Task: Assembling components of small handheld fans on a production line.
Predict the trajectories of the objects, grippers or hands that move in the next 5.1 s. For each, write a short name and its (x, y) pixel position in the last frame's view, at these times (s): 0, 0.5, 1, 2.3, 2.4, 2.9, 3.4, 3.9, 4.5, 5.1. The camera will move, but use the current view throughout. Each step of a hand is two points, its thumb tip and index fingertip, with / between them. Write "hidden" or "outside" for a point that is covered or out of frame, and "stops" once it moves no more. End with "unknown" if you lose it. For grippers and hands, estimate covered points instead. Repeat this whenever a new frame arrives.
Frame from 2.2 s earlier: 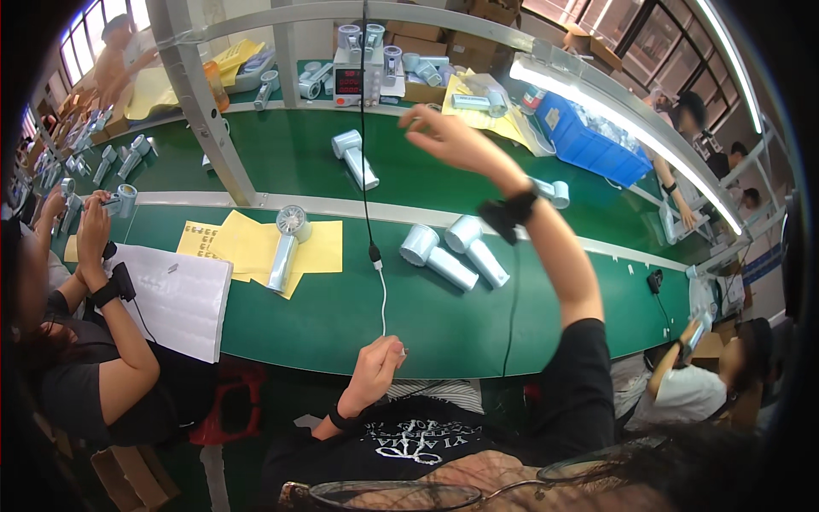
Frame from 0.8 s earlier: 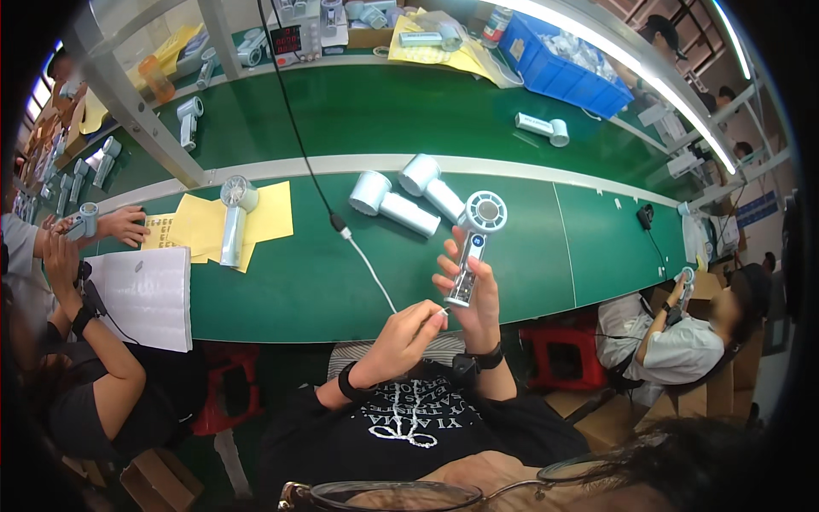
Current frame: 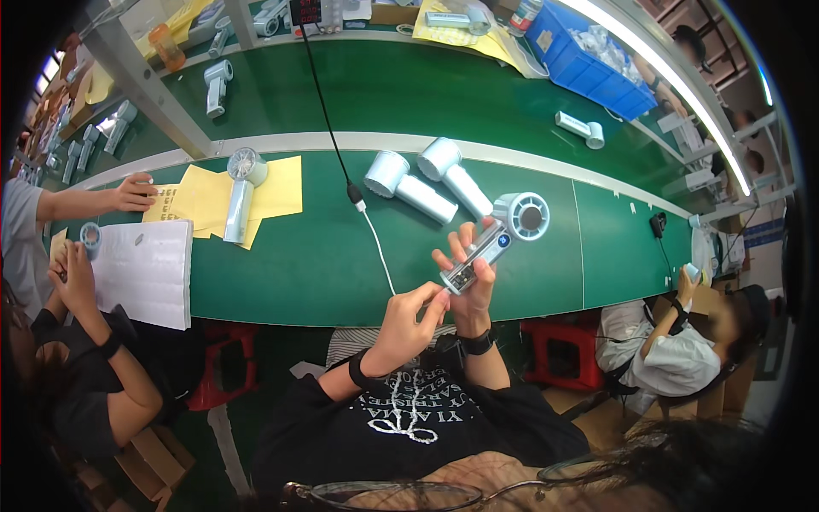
light blue handheld fan: (494, 243) (487, 252) (476, 263) (591, 267) (595, 308) (531, 114) (479, 92) (561, 122) stops
light blue handheld fan: (453, 175) (453, 175) (453, 175) (453, 175) (453, 175) (453, 175) (453, 175) (496, 186) (456, 226) (469, 231)
white charging cable: (379, 250) (366, 252) (360, 242) (337, 231) (336, 231) (336, 231) (333, 236) (342, 242) (365, 234) (364, 235)
left hand: (443, 298)/(444, 305) (433, 307)/(429, 311) (418, 313)/(409, 312) (351, 284)/(353, 306) (355, 284)/(356, 305) (358, 282)/(365, 301) (361, 283)/(367, 301) (394, 285)/(398, 292) (430, 284)/(424, 285) (415, 284)/(409, 288)
right hand: (478, 260)/(481, 219) (460, 286)/(468, 233) (439, 316)/(440, 240) (636, 292)/(652, 226) (651, 300)/(657, 217) (559, 99)/(575, 91) (478, 111)/(500, 92) (472, 203)/(483, 186) (468, 226)/(443, 212) (448, 246)/(461, 216)

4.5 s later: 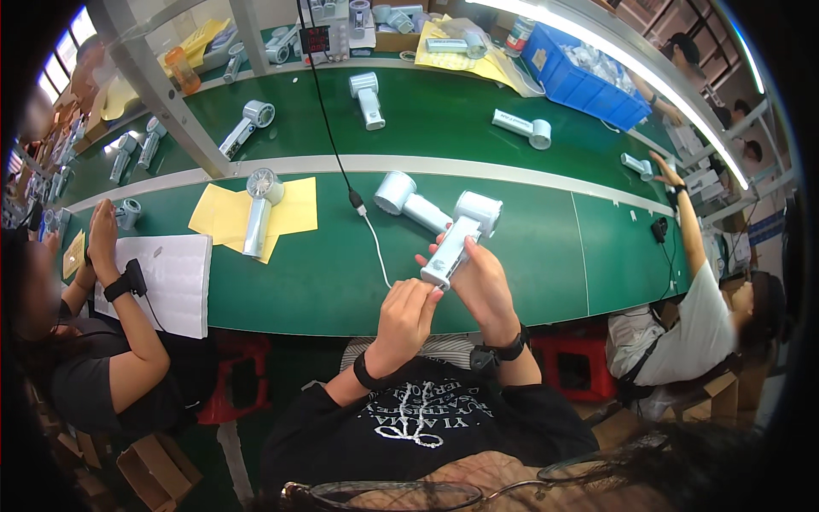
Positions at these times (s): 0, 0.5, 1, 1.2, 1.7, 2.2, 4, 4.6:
light blue handheld fan: (459, 237) (471, 241) (467, 246) (467, 251) (466, 253) (459, 255) (614, 313) (534, 136)
white charging cable: (376, 247) (375, 248) (375, 248) (376, 250) (371, 241) (372, 245) (347, 249) (344, 239)
left hand: (437, 293)/(431, 293) (424, 293)/(418, 297) (416, 297)/(413, 304) (412, 302)/(409, 310) (411, 296)/(409, 300) (414, 302)/(409, 305) (342, 291)/(356, 294) (355, 283)/(362, 285)
right hand: (471, 237)/(448, 226) (453, 255)/(464, 229) (452, 269)/(466, 230) (450, 269)/(467, 233) (444, 273)/(457, 235) (435, 285)/(444, 239) (619, 307)/(653, 248) (559, 133)/(592, 117)

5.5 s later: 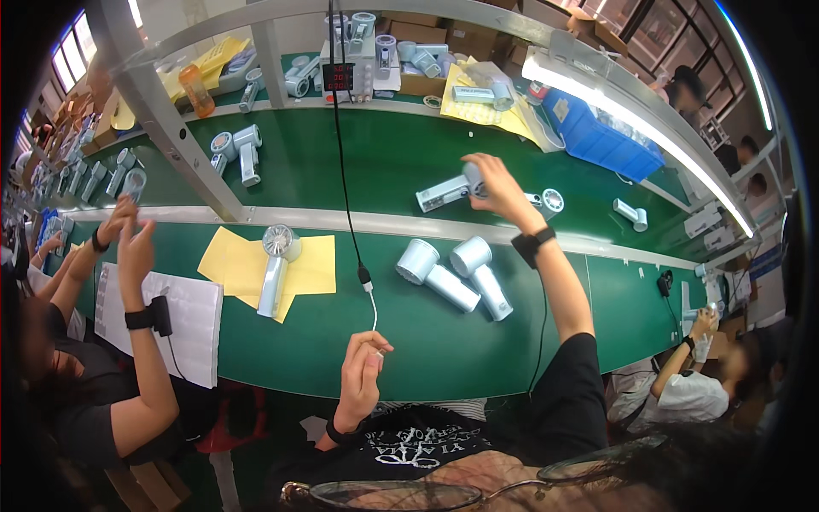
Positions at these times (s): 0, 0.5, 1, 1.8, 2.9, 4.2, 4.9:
light blue handheld fan: (450, 189) (492, 341) (493, 346) (494, 343) (488, 369) (632, 390) (552, 190)
white charging cable: (374, 308) (394, 329) (385, 341) (378, 343) (380, 330) (369, 331) (371, 341)
left hand: (376, 350)/(385, 356) (436, 365)/(437, 368) (440, 377)/(443, 375) (438, 374)/(439, 368) (413, 372)/(423, 368) (402, 357)/(414, 363) (322, 345)/(344, 358)
right hand: (478, 200)/(467, 163) (513, 322)/(526, 271) (506, 333)/(536, 281) (479, 348)/(537, 290) (479, 384)/(538, 336) (653, 364)/(702, 327) (547, 163)/(551, 171)

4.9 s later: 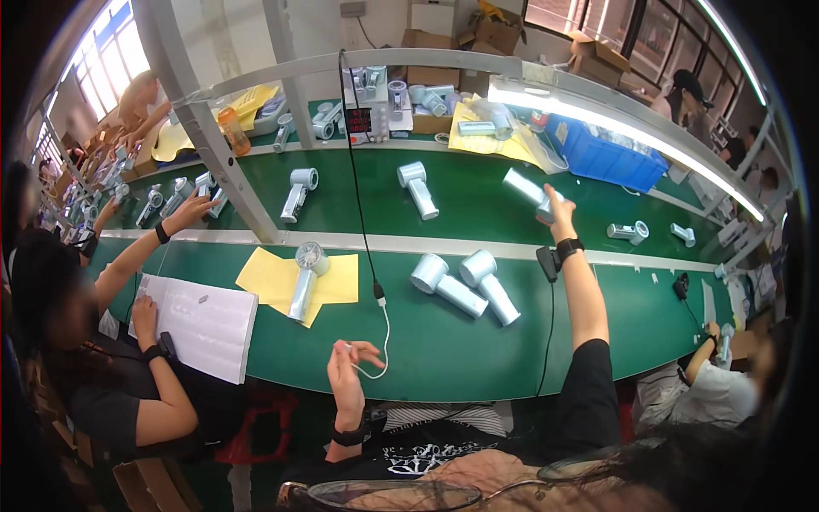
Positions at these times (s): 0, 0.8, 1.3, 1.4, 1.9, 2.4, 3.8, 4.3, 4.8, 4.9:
light blue handheld fan: (531, 195) (545, 213) stops
light blue handheld fan: (417, 189) (458, 177) (515, 272) (508, 289) (490, 310) (497, 311) (496, 326) (492, 350) (494, 358) (498, 366)
white charging cable: (386, 340) (392, 332) (387, 322) (391, 332) (429, 329) (421, 334) (409, 326) (409, 329) (402, 327) (402, 321)
left hand: (342, 341)/(361, 356) (352, 341)/(366, 358) (396, 349)/(405, 364) (423, 356)/(429, 368) (472, 368)/(475, 377) (469, 370)/(474, 376) (455, 374)/(452, 374) (445, 383)/(437, 393) (440, 372)/(436, 390) (434, 370)/(433, 386)
right hand: (550, 184)/(557, 193) (473, 200)/(480, 181) (540, 267)/(516, 264) (531, 286)/(505, 282) (490, 320)/(477, 302) (494, 329)/(486, 297) (472, 358)/(473, 324) (507, 376)/(530, 306) (499, 376)/(560, 341) (514, 378)/(582, 345)

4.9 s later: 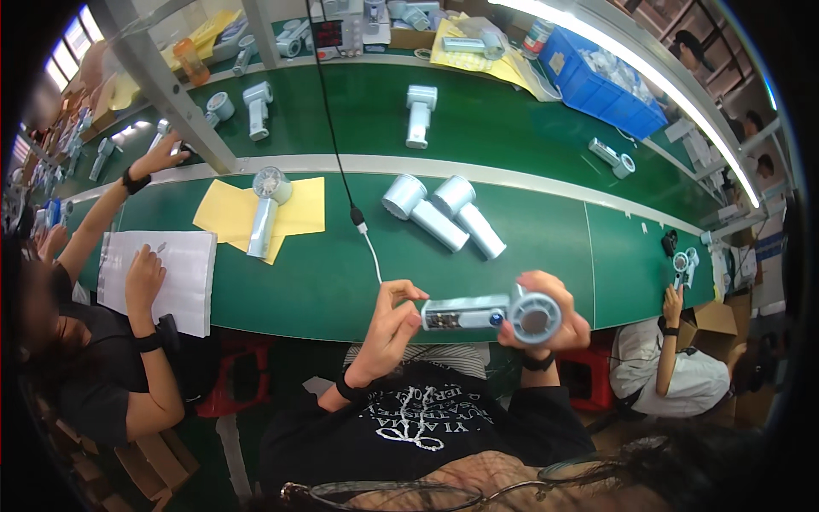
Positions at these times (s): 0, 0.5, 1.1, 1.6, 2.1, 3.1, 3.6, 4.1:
light blue handheld fan: (491, 315) (649, 362) (554, 128) (525, 125) (630, 163) stops
light blue handheld fan: (420, 114) (420, 114) (420, 114) (420, 114) (511, 99) (481, 256) (481, 256) (488, 263)
left hand: (413, 312)/(411, 329) (397, 296)/(397, 315) (397, 295)/(409, 304) (390, 290)/(401, 301) (395, 294)/(404, 305) (445, 313)/(443, 309) (437, 312)/(437, 310) (430, 308)/(430, 318)
right hand: (506, 326)/(587, 297) (689, 364)/(710, 282) (570, 128)/(561, 122) (527, 121)/(545, 116) (493, 137)/(510, 125) (489, 263)/(466, 235) (474, 275)/(472, 239) (461, 282)/(484, 243)

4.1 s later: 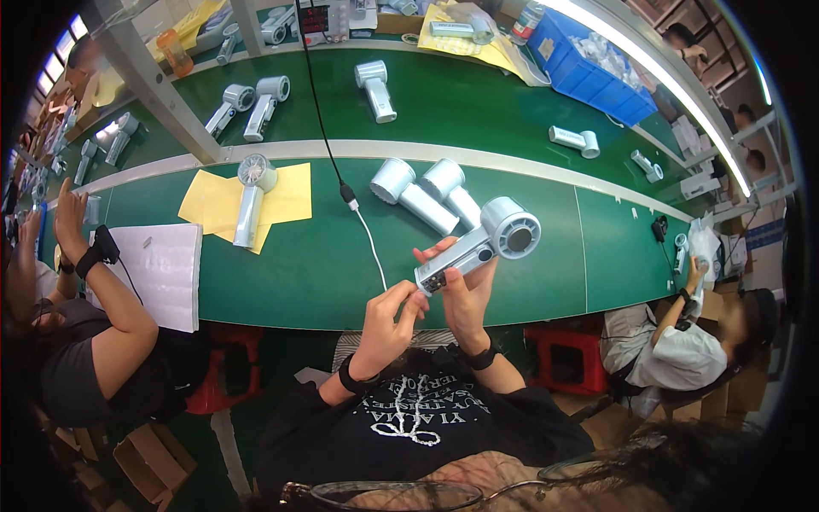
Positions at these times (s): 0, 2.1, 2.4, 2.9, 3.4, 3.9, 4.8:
light blue handheld fan: (477, 246) (633, 290) (519, 98) (530, 107) stops
light blue handheld fan: (375, 90) (375, 90) (375, 90) (471, 97) (494, 180) stops
light blue handheld fan: (266, 106) (266, 106) (266, 106) (266, 106) (266, 106) (409, 104) (428, 288)
white charging cable: (371, 244) (346, 231) (347, 236) (344, 234) (340, 236) (342, 240) (350, 248)
left hand: (419, 294)/(419, 304) (385, 292)/(375, 306) (385, 291)/(378, 309) (364, 288)/(364, 307) (361, 289)/(363, 308) (365, 295)/(368, 306) (406, 310)/(403, 308)
right hand: (450, 266)/(472, 227) (690, 285)/(687, 185) (543, 103)/(562, 106) (476, 125)/(494, 110) (453, 117)/(444, 82) (430, 111)/(426, 86) (439, 305)/(410, 273)

